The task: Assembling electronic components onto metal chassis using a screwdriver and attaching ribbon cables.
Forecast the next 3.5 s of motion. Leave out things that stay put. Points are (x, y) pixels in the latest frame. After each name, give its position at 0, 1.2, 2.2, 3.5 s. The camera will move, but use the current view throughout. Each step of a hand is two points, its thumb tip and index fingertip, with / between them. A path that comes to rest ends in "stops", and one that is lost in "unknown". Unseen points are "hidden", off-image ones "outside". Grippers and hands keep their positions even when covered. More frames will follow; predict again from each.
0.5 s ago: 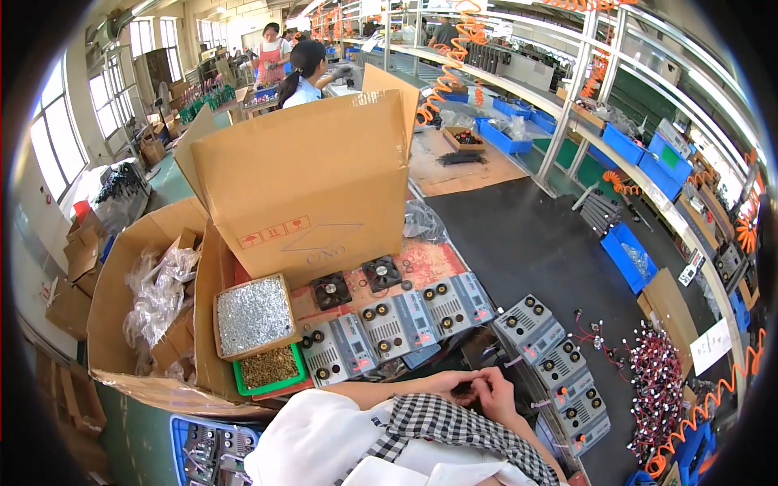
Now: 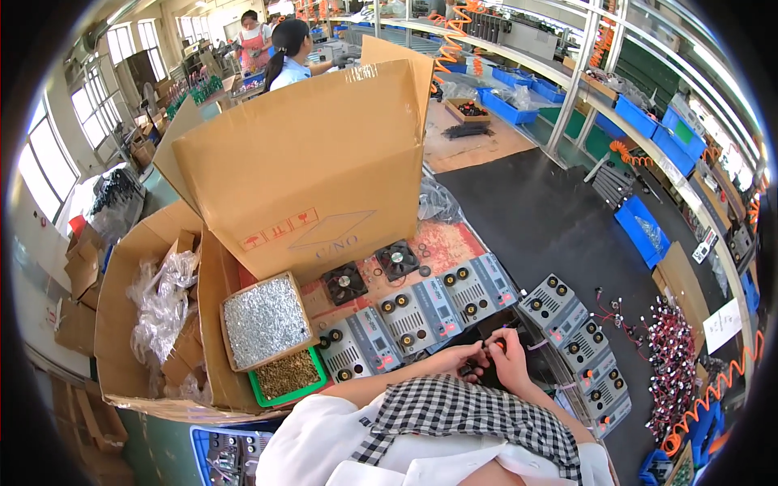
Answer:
small orange knob: (500, 345) (556, 315) hidden hidden
small black plastic parts: (469, 366) (528, 326) (531, 344) hidden
left hand: (482, 343)/(488, 360) (534, 308)/(537, 316) (537, 325)/(540, 332) (542, 335)/(543, 336)
right hand: (495, 348)/(498, 339) (550, 317)/(557, 315) (548, 334)/(556, 330) (551, 342)/(557, 342)

